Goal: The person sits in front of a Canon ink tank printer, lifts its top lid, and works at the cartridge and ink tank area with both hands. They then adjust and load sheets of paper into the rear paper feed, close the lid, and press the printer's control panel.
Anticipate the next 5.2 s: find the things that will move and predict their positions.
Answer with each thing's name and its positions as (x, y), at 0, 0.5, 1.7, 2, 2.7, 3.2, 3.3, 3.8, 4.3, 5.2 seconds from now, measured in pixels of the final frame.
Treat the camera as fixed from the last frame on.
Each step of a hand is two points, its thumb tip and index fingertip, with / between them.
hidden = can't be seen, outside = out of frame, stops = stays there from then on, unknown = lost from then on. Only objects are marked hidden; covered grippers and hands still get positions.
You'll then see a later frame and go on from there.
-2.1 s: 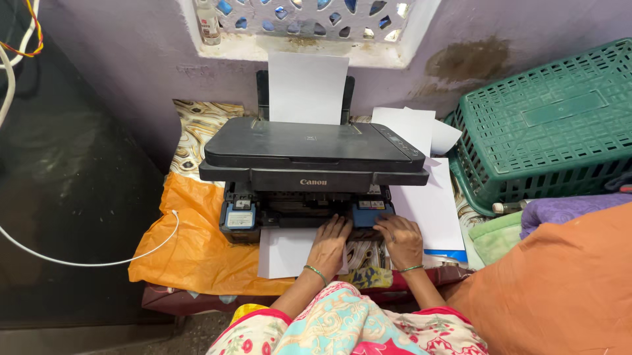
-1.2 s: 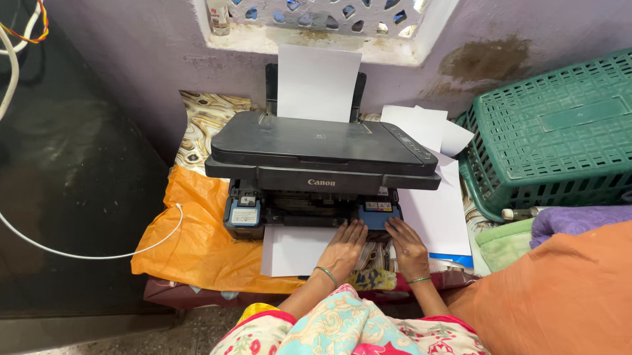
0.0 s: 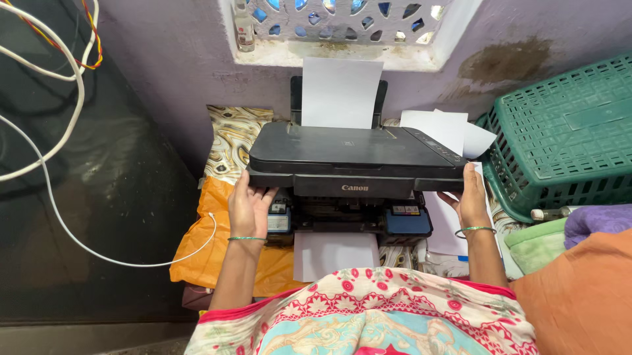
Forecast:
left hand: (243, 174)/(256, 166) (243, 185)/(248, 174) (264, 176)/(265, 171) (264, 176)/(263, 173) (262, 176)/(262, 174) (262, 178)/(262, 176) (261, 179)/(263, 174) (262, 182)/(262, 181) (260, 182)/(264, 180) (260, 182)/(262, 174)
right hand: (471, 164)/(456, 166) (350, 198)/(350, 162) (345, 193)/(344, 153) (345, 193)/(343, 152) (345, 193)/(343, 152) (345, 195)/(342, 152) (345, 194)/(342, 152) (346, 195)/(345, 155) (344, 194)/(345, 157) (344, 211)/(345, 182)

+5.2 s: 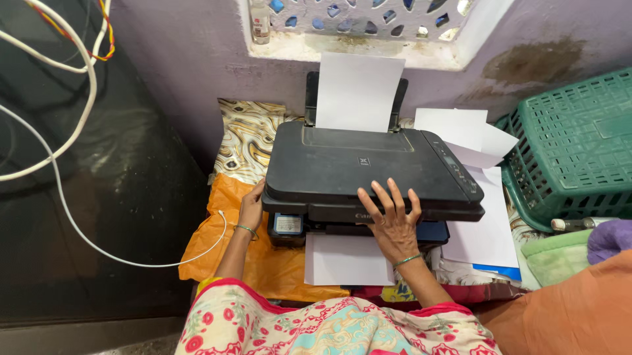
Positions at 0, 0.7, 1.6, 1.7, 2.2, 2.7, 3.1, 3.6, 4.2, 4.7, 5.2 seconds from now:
black Canon printer top lid: (370, 170) (364, 182) (360, 189) (360, 188) (361, 190) (356, 180) stops
white paper sheet: (497, 144) (497, 144) (497, 144) (497, 144) (497, 144) (497, 144) (497, 144) (497, 144) (497, 144) (487, 142) (470, 128)
thin stack of white paper: (357, 93) (357, 93) (357, 93) (357, 93) (357, 93) (357, 93) (357, 93) (359, 91) (358, 86) (367, 75) (379, 47)
left hand: (269, 185)/(271, 176) (272, 200)/(267, 189) (277, 209)/(270, 198) (278, 209)/(270, 199) (281, 208)/(273, 196) (319, 204)/(324, 190) (360, 196)/(357, 178) (330, 142)/(324, 127) (315, 115)/(313, 111) (331, 119)/(328, 106) (386, 114)/(393, 128)
right hand: (357, 220)/(361, 192) (355, 244)/(353, 217) (452, 226)/(450, 218) (450, 227)/(452, 221) (443, 225)/(453, 219) (430, 188)/(431, 170) (412, 105)/(413, 89) (387, 90)/(395, 83) (384, 117)/(387, 112) (468, 161)/(468, 143) (493, 135)/(494, 128)

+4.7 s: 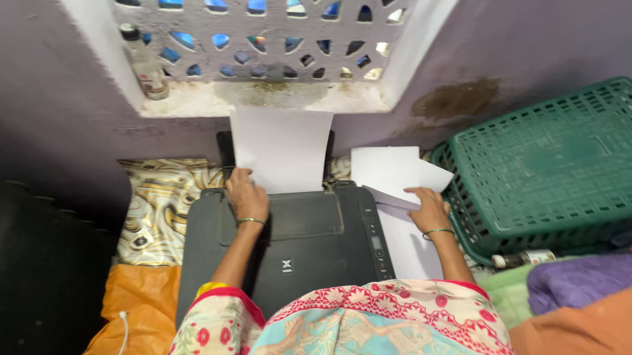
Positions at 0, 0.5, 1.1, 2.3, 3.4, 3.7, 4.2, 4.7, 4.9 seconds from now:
white paper sheet: (425, 183) (404, 181) (335, 215) (294, 165) (285, 153) (284, 145) (284, 143) (284, 144) (278, 143)
thin stack of white paper: (281, 151) (283, 134) stops
left hand: (256, 187)/(251, 172) (316, 177)/(327, 187) (313, 208)/(315, 198) (247, 150)/(243, 152) (246, 132)/(246, 138) (241, 124)/(240, 135) (245, 134)/(245, 140) (246, 139)/(243, 141) (239, 142)/(238, 146)
right hand: (408, 211)/(406, 192) (426, 200)/(426, 193) (364, 245)/(357, 244) (333, 152)/(333, 151) (326, 153)/(329, 153) (324, 157)/(327, 159) (324, 166)/(328, 168) (324, 158)/(329, 163) (326, 158)/(327, 162)

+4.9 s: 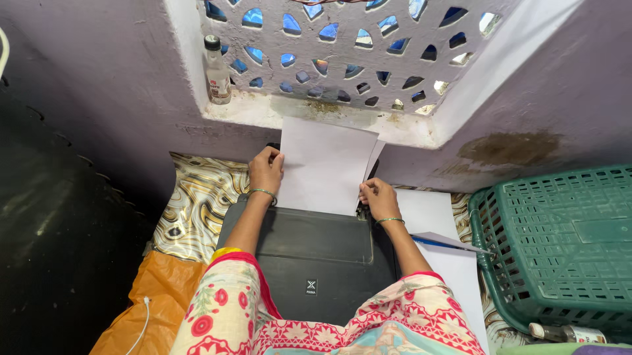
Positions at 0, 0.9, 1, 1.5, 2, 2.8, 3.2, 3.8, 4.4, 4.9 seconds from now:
white paper sheet: (427, 218) (427, 218) (427, 218) (425, 213) (458, 212) (334, 250) (332, 221) (331, 173) (326, 181) (329, 169)
left hand: (282, 155)/(280, 158) (283, 164)/(275, 159) (283, 165)/(276, 159) (295, 202)/(294, 195) (320, 220)/(328, 219) (298, 248)/(302, 230) (300, 222)/(300, 216) (290, 160)/(287, 160) (291, 161)/(284, 153) (293, 136)/(289, 138)
right hand: (362, 184)/(362, 188) (361, 184)/(366, 179) (365, 184)/(366, 178) (438, 229)/(444, 213) (450, 243)/(456, 223) (372, 262)/(388, 266) (368, 243)/(398, 229) (369, 173)/(366, 181) (349, 199)/(354, 194) (359, 182)/(358, 182)

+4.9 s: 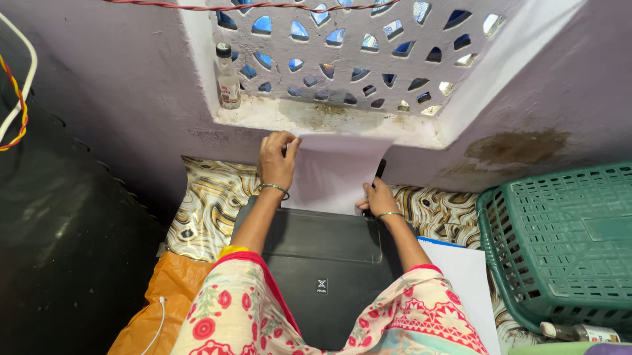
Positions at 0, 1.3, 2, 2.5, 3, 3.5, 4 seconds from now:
left hand: (299, 140)/(295, 142) (290, 174)/(279, 154) (295, 225)/(294, 207) (254, 346)/(249, 320) outside/(271, 334) (258, 336)/(242, 311) (239, 341)/(219, 310)
right hand: (366, 184)/(364, 184) (365, 202)/(369, 201) (387, 233)/(388, 221) outside/(396, 336) outside/(367, 335) outside/(352, 341) outside/(428, 330)

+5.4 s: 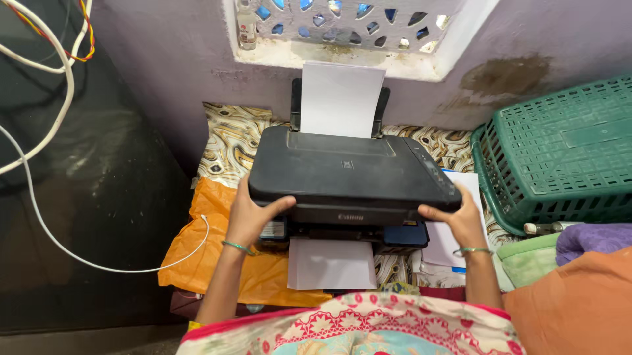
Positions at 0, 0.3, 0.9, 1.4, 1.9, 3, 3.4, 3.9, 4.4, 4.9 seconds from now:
black Canon printer top lid: (353, 173) (356, 163) (359, 164) stops
left hand: (292, 200)/(261, 170) (278, 179)/(245, 146) (244, 173)/(250, 159) (253, 172)/(269, 154) (242, 191)/(245, 174) (258, 184)/(262, 176) (260, 184)/(262, 177) (259, 183)/(260, 172) (255, 184)/(261, 171) (257, 189)/(257, 177)
right hand: (422, 210)/(450, 185) (434, 211)/(460, 156) (442, 207)/(465, 165) (396, 214)/(416, 168) (375, 204)/(382, 165) (371, 215)/(380, 178) (371, 218)/(379, 182) (375, 212)/(380, 174) stops

